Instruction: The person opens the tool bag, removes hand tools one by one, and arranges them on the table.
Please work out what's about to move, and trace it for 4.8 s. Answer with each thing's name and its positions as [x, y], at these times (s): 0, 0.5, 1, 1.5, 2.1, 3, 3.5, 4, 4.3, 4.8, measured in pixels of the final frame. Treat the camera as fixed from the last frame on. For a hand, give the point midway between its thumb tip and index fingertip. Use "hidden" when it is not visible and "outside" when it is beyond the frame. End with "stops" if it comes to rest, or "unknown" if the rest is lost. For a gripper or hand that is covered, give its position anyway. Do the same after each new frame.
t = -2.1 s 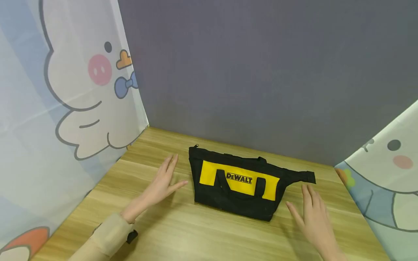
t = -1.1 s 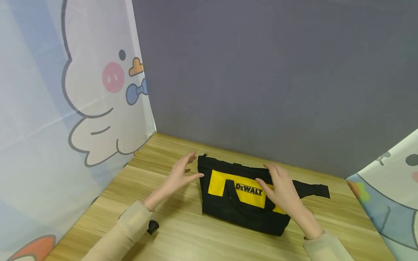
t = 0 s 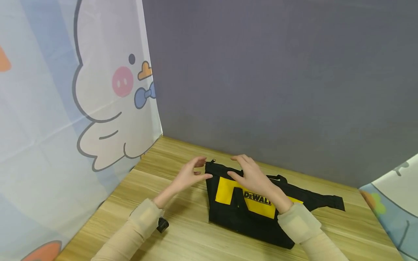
right hand: [229, 168] [220, 166] [210, 164] [208, 166] [208, 167] [210, 166] [210, 165] [212, 166] stops

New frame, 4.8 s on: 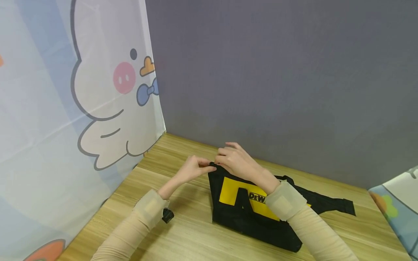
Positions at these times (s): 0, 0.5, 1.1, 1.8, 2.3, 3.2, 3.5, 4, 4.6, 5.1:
right hand: [217, 167] [219, 167] [219, 167] [220, 166] [220, 166] [228, 170] [229, 170] [235, 172] [241, 175] [245, 176]

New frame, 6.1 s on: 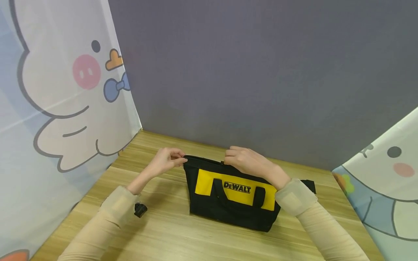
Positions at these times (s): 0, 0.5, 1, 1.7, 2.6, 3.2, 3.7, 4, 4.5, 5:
right hand: [227, 168] [228, 168] [232, 168] [236, 168] [259, 171] [273, 172] [286, 175] [294, 176] [304, 179] [305, 179]

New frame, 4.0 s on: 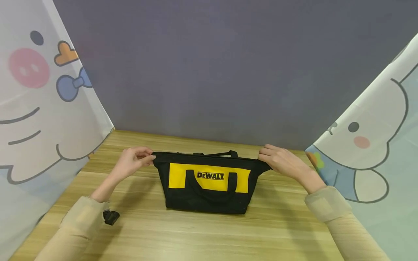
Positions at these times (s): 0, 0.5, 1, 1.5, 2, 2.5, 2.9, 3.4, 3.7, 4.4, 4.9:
left hand: [151, 159] [150, 159] [151, 159] [151, 159] [151, 159] [155, 154] [163, 157] [163, 154] [163, 151] [167, 153] [172, 149]
right hand: [264, 161] [274, 163] [275, 163] [279, 164] [283, 165] [272, 168] [260, 170] [234, 164] [230, 162] [222, 165] [220, 165]

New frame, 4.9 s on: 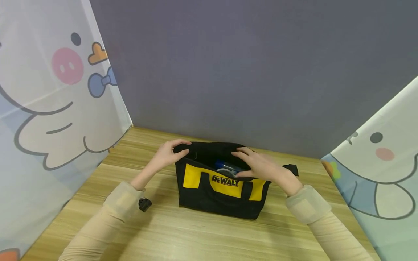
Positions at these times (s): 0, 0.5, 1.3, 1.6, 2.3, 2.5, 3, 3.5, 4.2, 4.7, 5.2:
white tape roll: [225, 175] [225, 175] [225, 175] [225, 175] [225, 175] [225, 175] [225, 175] hidden hidden [220, 175] [218, 170]
left hand: [188, 149] [188, 151] [189, 156] stops
right hand: [234, 167] [233, 164] [228, 171] [225, 175] [222, 176] [219, 171] [220, 173] [219, 179] [218, 180] [216, 180] [214, 177]

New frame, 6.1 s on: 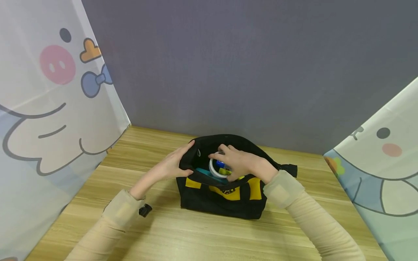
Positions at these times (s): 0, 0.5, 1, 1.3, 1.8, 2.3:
white tape roll: [221, 167] [223, 165] [228, 162] [233, 161] [247, 159] [259, 158]
right hand: [217, 171] [220, 168] [224, 164] [229, 163] [244, 161] [256, 159]

